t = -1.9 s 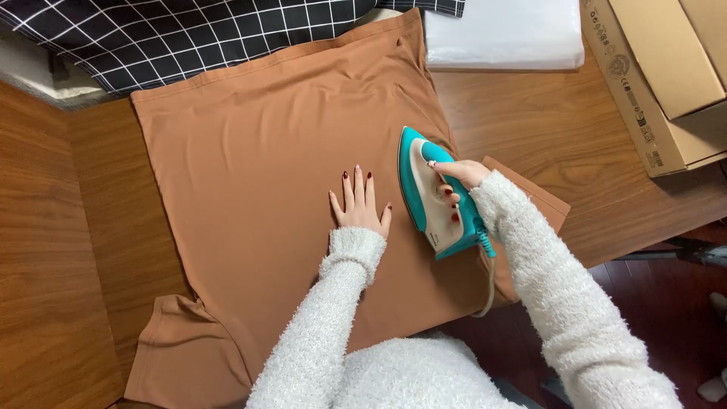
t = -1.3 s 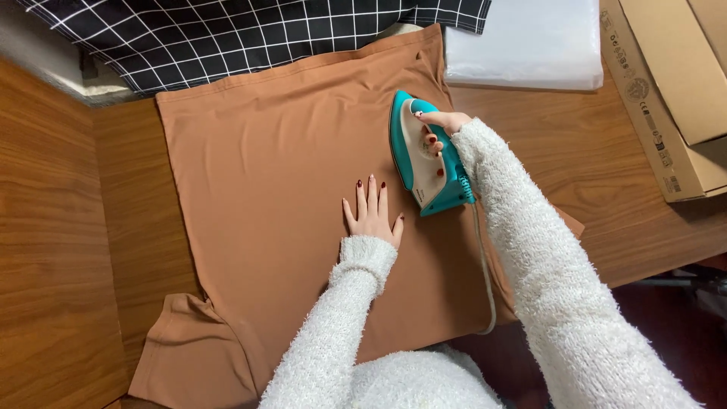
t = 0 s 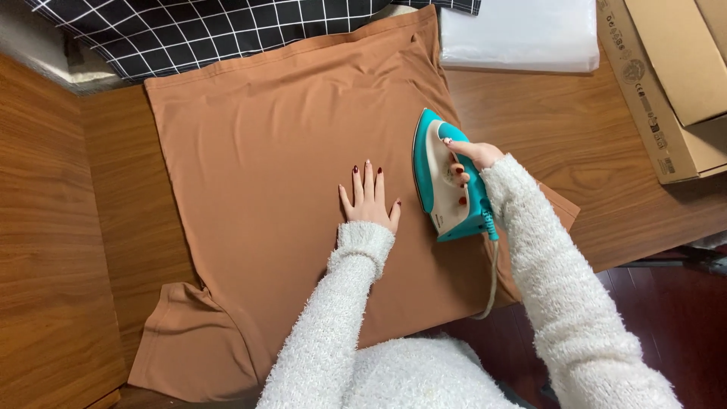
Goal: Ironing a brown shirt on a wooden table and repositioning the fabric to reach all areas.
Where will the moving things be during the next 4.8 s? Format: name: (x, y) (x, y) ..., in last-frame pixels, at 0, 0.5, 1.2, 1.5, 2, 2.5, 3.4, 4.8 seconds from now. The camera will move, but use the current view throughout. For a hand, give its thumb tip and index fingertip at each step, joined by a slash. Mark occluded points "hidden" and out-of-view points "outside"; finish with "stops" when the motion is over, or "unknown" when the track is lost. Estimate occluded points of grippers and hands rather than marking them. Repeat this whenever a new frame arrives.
teal and white iron: (450, 178) (439, 133) (469, 198) (475, 200) (456, 149) (445, 123) (662, 195) (673, 219)
left hand: (397, 201)/(380, 173) (397, 201)/(379, 172) (397, 201)/(379, 172) (398, 202)/(380, 173) (397, 201)/(380, 173) (397, 201)/(379, 173) (421, 213)/(403, 183) (421, 222)/(405, 194)
right hand: (444, 144)/(458, 164) (447, 86)/(454, 103) (467, 176)/(479, 186) (469, 173)/(478, 189) (458, 109)/(467, 125) (454, 81)/(461, 95) (642, 223)/(652, 228) (616, 233)/(619, 244)

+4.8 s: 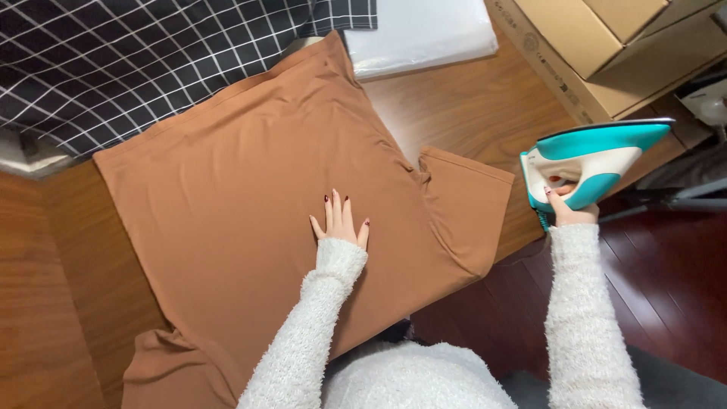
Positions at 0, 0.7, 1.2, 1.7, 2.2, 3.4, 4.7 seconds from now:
teal and white iron: (588, 161) (564, 173) stops
brown T-shirt: (284, 222) (319, 215) (317, 219) (312, 232) (312, 259) (314, 267) (304, 253)
left hand: (364, 221)/(346, 199) (184, 326)/(162, 336) (182, 326)/(174, 334) (185, 342)/(183, 348) (191, 389)/(186, 395) (147, 215)/(135, 203) (125, 211)/(121, 220)
right hand: (548, 188)/(555, 198) (427, 174)/(439, 157) (417, 173)/(427, 161) (427, 185)/(432, 190) (446, 233)/(453, 237) (384, 112)/(376, 92) (388, 94)/(390, 88)

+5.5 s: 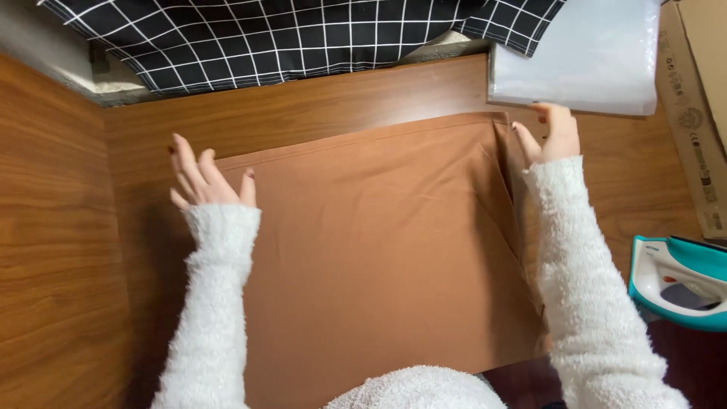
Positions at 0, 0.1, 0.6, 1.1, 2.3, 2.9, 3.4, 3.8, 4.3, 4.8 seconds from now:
teal and white iron: (684, 282) (684, 282) (684, 282) (684, 282) (643, 352) (493, 285) (495, 239) (497, 200) (500, 225) (495, 228)
left hand: (251, 175)/(212, 155) (310, 200)/(283, 181) (405, 244)/(381, 212) (460, 258)/(448, 221) (456, 257)/(445, 223) (448, 249)/(439, 219) (450, 251)/(442, 219) (452, 251)/(442, 218) (445, 249)/(429, 216) (426, 244)/(409, 212)
right hand: (513, 127)/(532, 108) (502, 164)/(520, 139) (535, 230)/(553, 201) outside (713, 381)/(700, 387) (508, 271)/(508, 280) (510, 215)/(513, 228) (511, 169)/(515, 183) (513, 205)/(516, 220) (504, 204)/(507, 217)

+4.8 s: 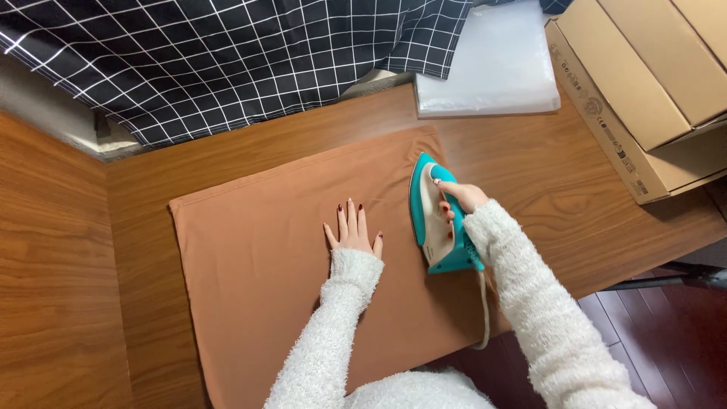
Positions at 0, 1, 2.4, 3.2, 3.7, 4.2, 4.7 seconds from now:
teal and white iron: (442, 216) (439, 224) (436, 174) (433, 200) (437, 223) (440, 217) (440, 196)
right hand: (433, 186)/(441, 198) (429, 198)/(437, 211) (428, 137)/(436, 148) (426, 164)/(434, 177) (432, 195)/(439, 207) (430, 188)/(439, 200) (430, 171)/(441, 185)

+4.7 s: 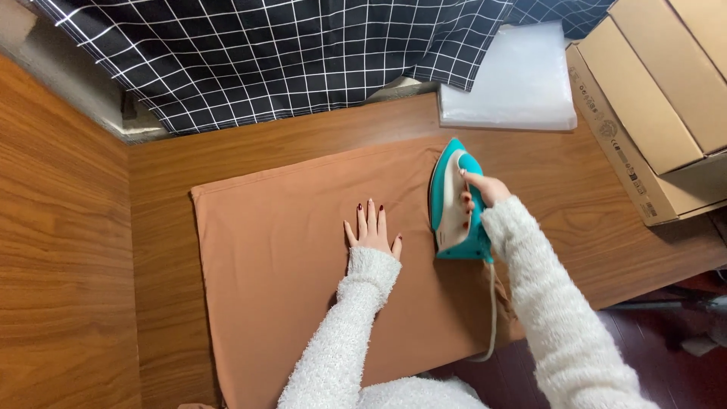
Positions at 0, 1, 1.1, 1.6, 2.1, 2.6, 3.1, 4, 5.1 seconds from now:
teal and white iron: (459, 202) (443, 180) (446, 197) (449, 237) (443, 185) (446, 247) (440, 178) (445, 200) (446, 256)
left hand: (398, 235)/(382, 210) (398, 236)/(383, 210) (398, 236)/(382, 210) (397, 235)/(382, 210) (397, 235)/(383, 210) (395, 235)/(383, 210) (395, 234)/(383, 210) (395, 236)/(383, 210) (417, 233)/(417, 241)
right hand: (452, 178)/(461, 192) (441, 153)/(449, 162) (447, 175)/(454, 184) (443, 211)/(452, 227) (449, 156)/(456, 167) (439, 223)/(451, 241) (450, 145)/(455, 155) (449, 171)/(452, 178) (463, 211)/(461, 223)

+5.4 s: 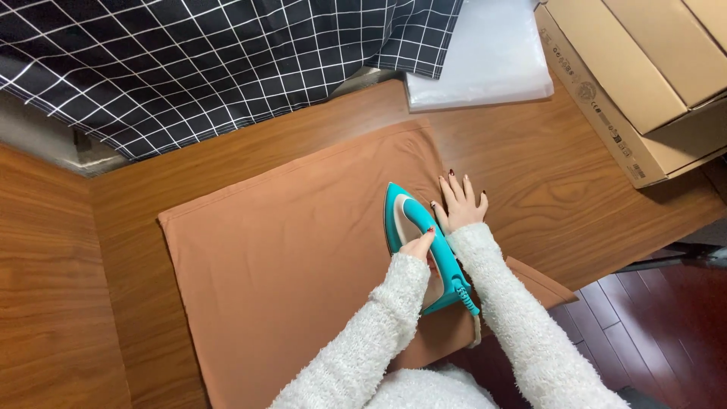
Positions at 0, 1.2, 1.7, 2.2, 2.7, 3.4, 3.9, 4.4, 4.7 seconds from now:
teal and white iron: (423, 248) (395, 236) (387, 225) (368, 194) (392, 236) (372, 193) (346, 200) (252, 230) (303, 233)
left hand: (447, 230)/(440, 243) (402, 203)/(399, 217) (398, 196)/(392, 209) (400, 163)/(390, 177) (407, 204)/(403, 220) (390, 141)/(363, 170) (365, 161)/(362, 173) (232, 192)/(233, 207) (319, 198)/(317, 207)
right hand: (436, 202)/(441, 178) (432, 201)/(435, 178) (432, 201)/(435, 178) (433, 200)/(437, 178) (433, 201)/(437, 178) (407, 176)/(410, 154) (391, 172)/(391, 151) stops

